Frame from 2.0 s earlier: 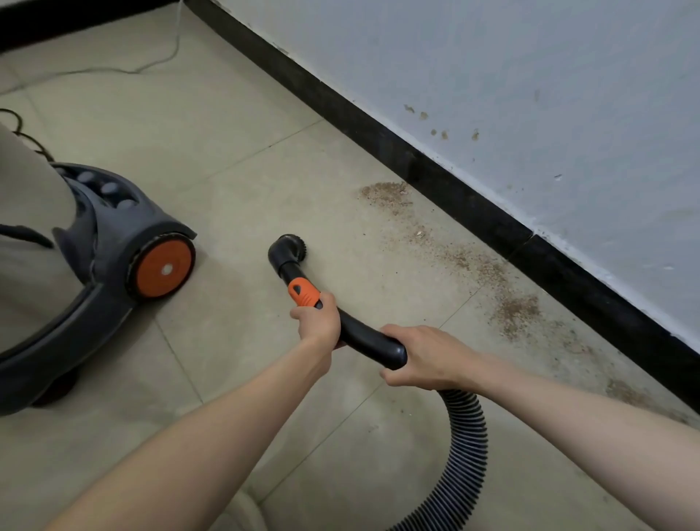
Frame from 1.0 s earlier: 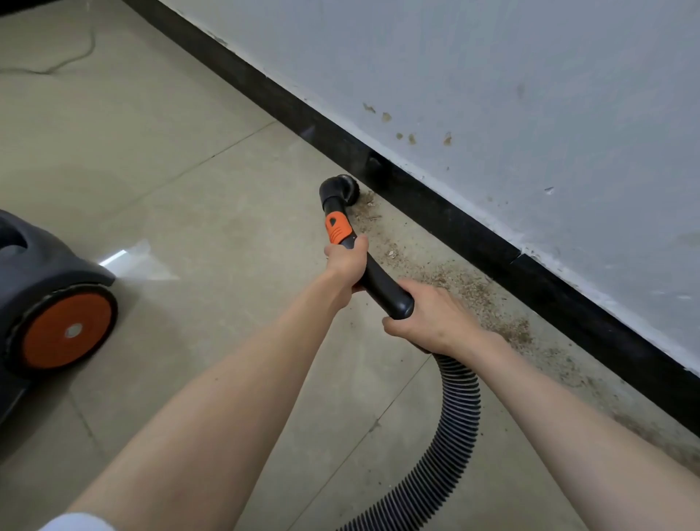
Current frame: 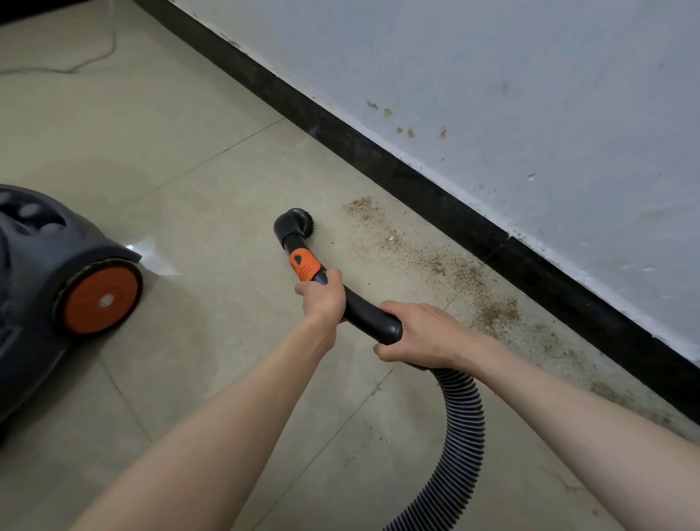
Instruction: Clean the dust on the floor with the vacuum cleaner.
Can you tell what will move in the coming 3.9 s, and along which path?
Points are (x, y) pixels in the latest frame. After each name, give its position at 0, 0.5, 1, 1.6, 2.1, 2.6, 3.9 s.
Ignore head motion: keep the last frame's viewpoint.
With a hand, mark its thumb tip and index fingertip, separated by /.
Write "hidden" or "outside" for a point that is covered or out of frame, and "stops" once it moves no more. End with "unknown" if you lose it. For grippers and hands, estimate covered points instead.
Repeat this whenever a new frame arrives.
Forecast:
black vacuum hose wand with orange slider and brush nozzle: (307, 267) (365, 218) (356, 212) (342, 235) (296, 212) (342, 224) (319, 244)
left hand: (330, 273)/(318, 282) (385, 228)/(375, 239) (372, 219)/(363, 229) (351, 245)/(340, 250) (304, 220)/(293, 221) (348, 234)/(339, 232) (325, 254)/(318, 249)
right hand: (376, 349)/(384, 331) (391, 304)/(405, 292) (359, 289)/(376, 279) (331, 323)/(352, 314) (271, 298)/(305, 294) (300, 313)/(324, 310) (263, 337)/(290, 332)

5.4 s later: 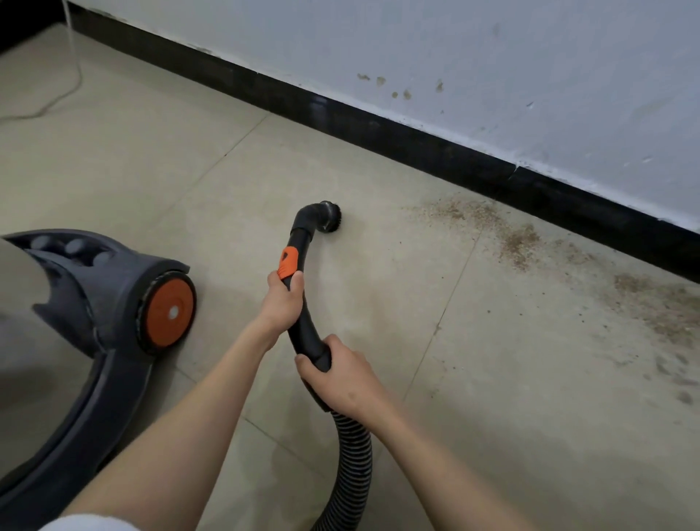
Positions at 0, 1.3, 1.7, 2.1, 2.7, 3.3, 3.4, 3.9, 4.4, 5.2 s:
black vacuum hose wand with orange slider and brush nozzle: (289, 266) (394, 304) (361, 257) (406, 253) (431, 231) (433, 220) (447, 225) (428, 212) (432, 244) (473, 238)
left hand: (299, 271)/(288, 274) (405, 315)/(385, 308) (369, 263)/(353, 263) (413, 261)/(397, 260) (438, 241)/(423, 242) (440, 228)/(423, 227) (453, 235)/(435, 233) (433, 222)/(414, 223) (438, 253)/(418, 250) (480, 247)/(459, 246)
right hand: (297, 352)/(316, 360) (405, 408)/(417, 419) (380, 341)/(391, 348) (415, 339)/(424, 349) (436, 312)/(441, 322) (437, 298)/(441, 306) (450, 306)/(452, 313) (431, 287)/(439, 298) (433, 327)/(441, 339) (476, 318)/(481, 328)

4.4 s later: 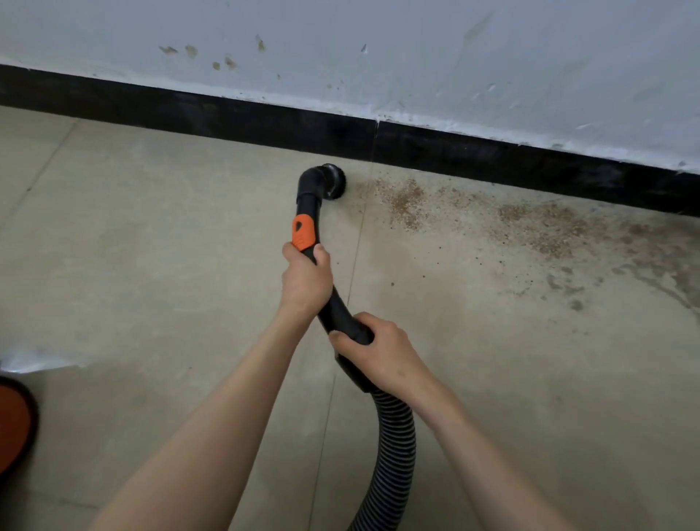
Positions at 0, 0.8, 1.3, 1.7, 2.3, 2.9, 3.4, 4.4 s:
black vacuum hose wand with orange slider and brush nozzle: (304, 235) (350, 215) (327, 217) (305, 253) (352, 242) (403, 227) (460, 229) (318, 300)
left hand: (316, 243)/(298, 244) (361, 222)/(344, 225) (338, 224)/(318, 227) (317, 261)/(296, 261) (364, 252)/(345, 250) (413, 234)/(393, 236) (468, 239)/(445, 238) (336, 308)/(315, 306)
right hand: (329, 332)/(342, 342) (374, 304)/(384, 311) (355, 307)/(366, 316) (338, 352)/(352, 358) (372, 344)/(381, 352) (425, 321)/(434, 332) (470, 326)/(476, 337) (363, 412)/(371, 414)

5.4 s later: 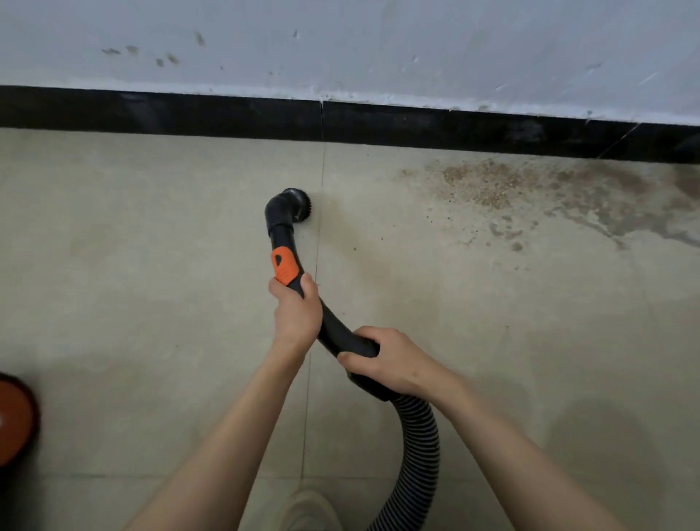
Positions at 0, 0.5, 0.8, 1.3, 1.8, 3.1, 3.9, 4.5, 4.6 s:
black vacuum hose wand with orange slider and brush nozzle: (287, 269) (296, 300) (368, 275) (301, 327) (329, 319) (279, 401) (268, 464) (136, 519) (100, 521)
left hand: (304, 272)/(284, 275) (317, 302)/(295, 305) (386, 284)/(363, 286) (327, 327)/(304, 328) (351, 323)/(328, 323) (300, 414)/(274, 401) (287, 482)/(266, 461) (163, 513)/(144, 506) (131, 511)/(108, 509)
right hand: (335, 354)/(347, 355) (354, 392)/(368, 396) (398, 377)/(405, 389) (371, 420)/(382, 424) (387, 419)/(402, 430) outside outside outside outside

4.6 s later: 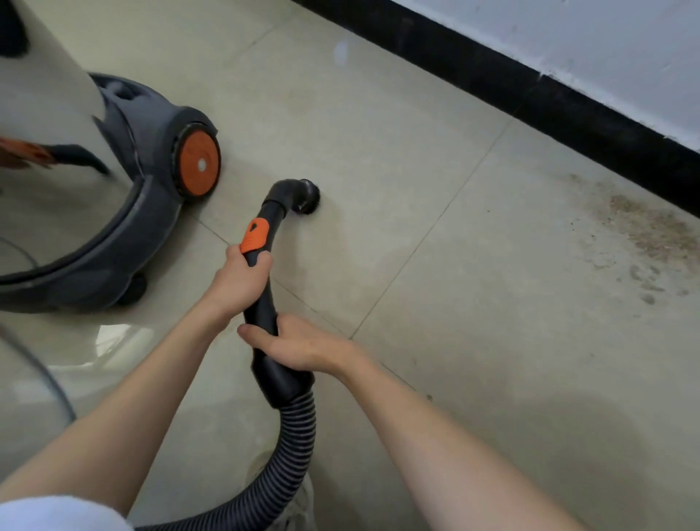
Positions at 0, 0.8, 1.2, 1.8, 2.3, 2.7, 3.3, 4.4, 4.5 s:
black vacuum hose wand with orange slider and brush nozzle: (255, 239) (425, 235) (516, 178) (567, 145) (591, 172) (649, 191) (598, 187) (619, 229) (633, 239)
left hand: (267, 251)/(247, 248) (425, 253)/(406, 241) (511, 200)/(496, 213) (555, 165)/(526, 170) (594, 192)/(559, 194) (646, 212)/(606, 209) (598, 210)/(562, 208) (618, 253)/(581, 247) (631, 264)/(594, 257)
right hand: (237, 325)/(259, 344) (374, 299)/(376, 318) (490, 230)/(490, 253) (551, 210)/(546, 222) (578, 234)/(585, 252) (626, 251)/(626, 270) (585, 250)/(580, 271) (595, 298)/(591, 316) (604, 305)/(599, 319)

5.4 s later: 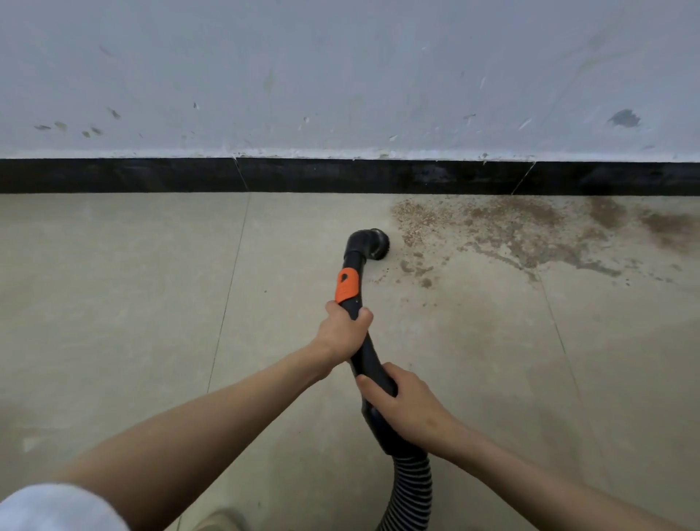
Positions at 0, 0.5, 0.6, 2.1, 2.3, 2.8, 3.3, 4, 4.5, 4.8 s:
black vacuum hose wand with orange slider and brush nozzle: (348, 288) (283, 243) (282, 230) (269, 341) (290, 337) (322, 341) (346, 336) (363, 346) (422, 365) (425, 326)
left hand: (363, 307)/(345, 309) (301, 256)/(285, 263) (299, 243)/(284, 250) (279, 345)/(276, 352) (301, 338)/(297, 347) (334, 346)/(325, 352) (353, 341)/(346, 348) (375, 351)/(358, 362) (432, 373)/(414, 377) (435, 330)/(414, 339)
right hand: (355, 373)/(366, 390) (304, 306)/(319, 320) (306, 289)/(322, 303) (301, 431)/(321, 439) (316, 431)/(338, 444) (344, 441)/(358, 453) (361, 433)/(373, 444) (397, 443)/(412, 459) (444, 474)/(457, 494) (438, 418)/(447, 438)

